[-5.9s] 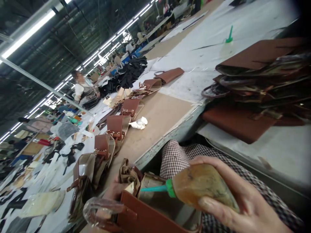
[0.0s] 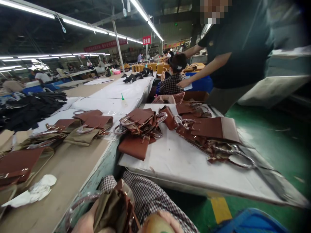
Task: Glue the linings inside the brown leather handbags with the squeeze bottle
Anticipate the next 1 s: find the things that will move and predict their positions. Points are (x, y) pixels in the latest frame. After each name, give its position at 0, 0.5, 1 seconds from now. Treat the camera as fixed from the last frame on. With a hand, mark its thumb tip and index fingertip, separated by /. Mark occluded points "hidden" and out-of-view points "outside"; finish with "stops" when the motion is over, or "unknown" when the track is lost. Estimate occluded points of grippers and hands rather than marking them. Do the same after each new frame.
amber glue squeeze bottle with green nozzle: hidden (162, 206) (150, 208)

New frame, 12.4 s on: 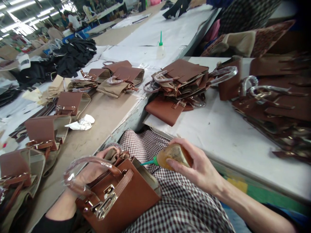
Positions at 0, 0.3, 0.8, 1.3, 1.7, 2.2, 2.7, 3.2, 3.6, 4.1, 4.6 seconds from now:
amber glue squeeze bottle with green nozzle: (173, 157) (177, 163) (185, 159) (169, 145) (160, 140) (161, 145) (164, 149) (168, 151) (171, 160) (172, 172) (172, 160)
brown leather handbag with olive lining: (122, 194) (117, 191) (109, 187) (120, 181) (119, 180) (118, 180) (119, 185) (121, 185) (122, 183) stops
right hand: (167, 158)/(169, 147) (171, 164)/(171, 154) (181, 156)/(179, 150) (165, 144)/(168, 138) (155, 139)/(158, 135) (157, 143)/(159, 139) (158, 147)/(161, 144) (162, 146)/(168, 149) (164, 154)/(168, 157) (166, 163)/(167, 167) (166, 155)/(171, 156)

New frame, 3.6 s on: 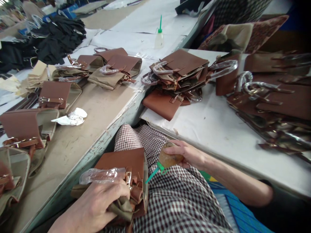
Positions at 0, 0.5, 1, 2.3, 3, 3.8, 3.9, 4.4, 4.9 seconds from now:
amber glue squeeze bottle with green nozzle: (171, 155) (173, 168) (172, 155) (191, 165) (185, 149) (185, 148) (181, 149) (186, 148) (178, 148)
brown leather handbag with olive lining: (120, 182) (121, 182) (122, 181) (104, 218) (120, 167) stops
left hand: (115, 203)/(126, 205) (116, 199)/(124, 204) (116, 198)/(125, 203) (62, 206)/(68, 194) (99, 149)/(104, 147) (99, 150)/(105, 149) (99, 150)/(105, 149) (99, 150)/(105, 149) (100, 150)/(103, 146)
right hand: (164, 150)/(167, 152) (167, 160)/(167, 163) (166, 151)/(170, 152) (192, 151)/(178, 157) (184, 151)/(184, 136) (180, 149)/(186, 132) (177, 150)/(182, 132) (181, 149)/(187, 132) (173, 148)/(178, 133)

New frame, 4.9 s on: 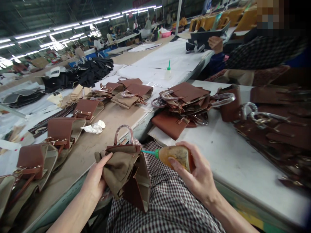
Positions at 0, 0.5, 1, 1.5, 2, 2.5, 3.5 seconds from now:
amber glue squeeze bottle with green nozzle: (176, 158) (177, 167) (176, 168) (177, 183) (178, 177) (177, 185) (181, 168)
brown leather handbag with olive lining: (127, 175) (128, 174) (128, 174) (127, 173) (127, 173) (127, 174) (119, 170)
left hand: (113, 155)/(115, 153) (114, 155)/(115, 153) (115, 155)/(116, 152) (115, 155)/(116, 152) (115, 155)/(116, 152) (115, 156)/(115, 152) (107, 159)/(103, 154)
right hand: (171, 158)/(176, 146) (172, 167)/(175, 157) (170, 168)/(174, 157) (169, 181)/(173, 172) (174, 178)/(179, 162) (171, 184)/(173, 174) (176, 167)/(180, 159)

